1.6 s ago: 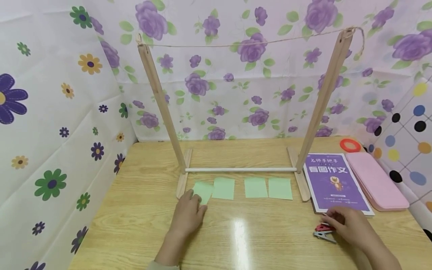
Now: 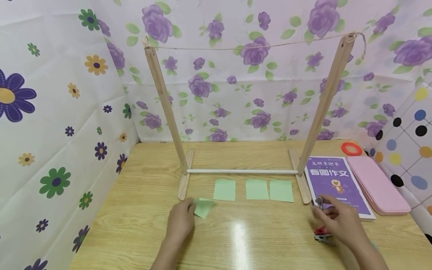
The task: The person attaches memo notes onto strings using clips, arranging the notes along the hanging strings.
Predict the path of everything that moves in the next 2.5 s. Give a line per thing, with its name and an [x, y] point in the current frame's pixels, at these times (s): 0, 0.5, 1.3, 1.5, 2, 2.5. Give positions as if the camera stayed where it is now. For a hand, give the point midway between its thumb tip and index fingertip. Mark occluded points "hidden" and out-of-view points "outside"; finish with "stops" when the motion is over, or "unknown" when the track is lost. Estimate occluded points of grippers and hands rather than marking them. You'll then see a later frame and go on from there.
green memo note: [204, 208] [198, 165] [188, 106] [185, 98] [177, 81] [171, 74]
gray clothespin clip: [319, 203] [308, 177] [244, 105] [235, 84] [191, 45] [169, 39]
left hand: [194, 202] [190, 168] [177, 114] [174, 107] [165, 92] [158, 85]
right hand: [310, 201] [301, 178] [246, 106] [237, 85] [192, 34] [166, 27]

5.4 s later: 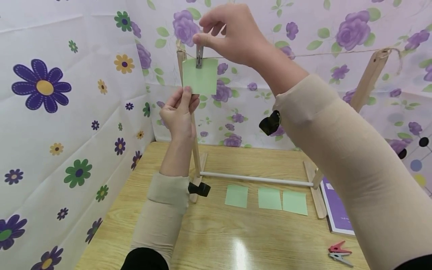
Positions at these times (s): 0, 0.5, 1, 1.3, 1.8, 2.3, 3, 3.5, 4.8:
green memo note: [237, 196] [237, 196] [237, 196] [237, 196] [237, 196] [235, 197] [233, 197] [228, 184] [232, 150]
red clothespin clip: [338, 248] [338, 248] [338, 248] [338, 248] [338, 248] [341, 248] [342, 249] [347, 237] [332, 195]
gray clothespin clip: [340, 258] [340, 258] [340, 258] [340, 258] [340, 258] [340, 258] [340, 258] [341, 246] [345, 261]
left hand: [187, 88] [196, 103] [226, 165] [228, 182] [231, 192] [228, 195] [224, 195] [222, 183] [220, 155]
right hand: [195, 37] [224, 69] [271, 162] [293, 186] [325, 217] [338, 240] [339, 247] [340, 233] [330, 189]

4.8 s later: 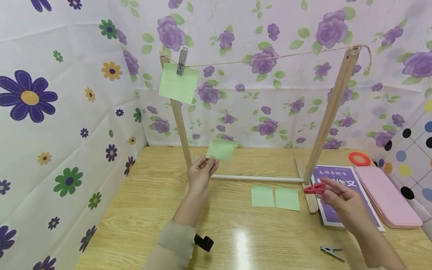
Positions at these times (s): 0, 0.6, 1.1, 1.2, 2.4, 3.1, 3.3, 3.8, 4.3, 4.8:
green memo note: [221, 150] [224, 125] [224, 106] [224, 103] [222, 88] stops
red clothespin clip: [315, 189] [295, 136] [267, 81] [262, 68] [229, 60] [224, 63] [223, 67] stops
left hand: [210, 155] [214, 134] [214, 115] [214, 113] [210, 101] [211, 99] [212, 99] [213, 100] [225, 112] [243, 170]
right hand: [318, 184] [298, 134] [270, 77] [265, 66] [227, 49] [221, 55] [219, 59] [217, 62] [235, 72] [272, 160]

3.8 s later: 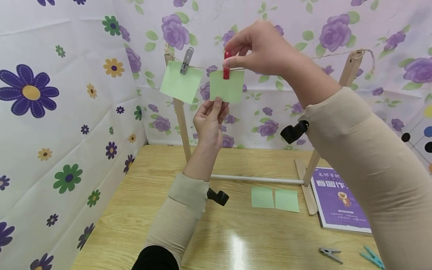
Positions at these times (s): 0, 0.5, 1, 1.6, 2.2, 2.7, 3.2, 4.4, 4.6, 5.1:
green memo note: [262, 197] [262, 197] [262, 197] [262, 197] [260, 199] [260, 199] [257, 192] [268, 125] [269, 115] [272, 101]
gray clothespin clip: [330, 254] [330, 254] [330, 254] [330, 254] [330, 254] [335, 244] [334, 228] [334, 133] [329, 110] [304, 61]
left hand: [216, 100] [228, 112] [244, 170] [253, 193] [245, 201] [245, 201] [241, 195] [252, 131] [252, 124] [253, 110]
right hand: [222, 62] [240, 72] [274, 161] [311, 210] [328, 244] [330, 242] [332, 222] [332, 133] [328, 108] [304, 55]

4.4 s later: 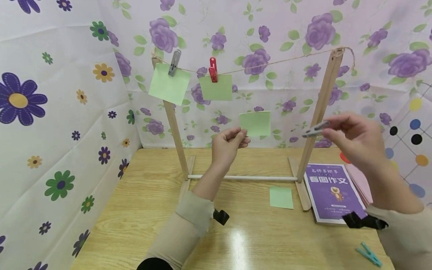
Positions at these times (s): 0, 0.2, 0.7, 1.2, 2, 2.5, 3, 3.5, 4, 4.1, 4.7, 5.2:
green memo note: [255, 124] [255, 115] [256, 101] [255, 97] [254, 92] [255, 90] [256, 90] [256, 90] [257, 90] [257, 90] [257, 86] [257, 86]
gray clothespin clip: [316, 130] [310, 107] [284, 60] [264, 57] [261, 64] [260, 67] [259, 69] stops
left hand: [242, 130] [242, 123] [241, 110] [241, 106] [241, 103] [241, 101] [242, 101] [241, 102] [242, 103] [241, 103] [251, 140] [265, 182]
right hand: [318, 129] [313, 105] [286, 55] [264, 50] [258, 55] [257, 58] [255, 63] [252, 68] [253, 56] [257, 51] [299, 151] [331, 212]

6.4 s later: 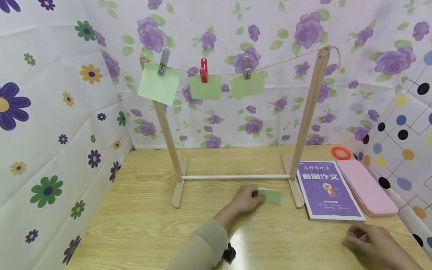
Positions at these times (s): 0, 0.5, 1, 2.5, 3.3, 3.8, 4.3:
green memo note: [270, 196] [266, 169] [272, 139] [291, 93] [291, 88] [294, 85] [298, 85]
turquoise clothespin clip: [354, 238] [338, 205] [335, 162] [301, 49] [299, 59] [299, 63] [299, 64]
left hand: [259, 197] [255, 170] [257, 143] [275, 108] [275, 104] [278, 102] [279, 102]
right hand: [339, 232] [328, 204] [329, 165] [300, 37] [297, 45] [297, 49] [296, 53]

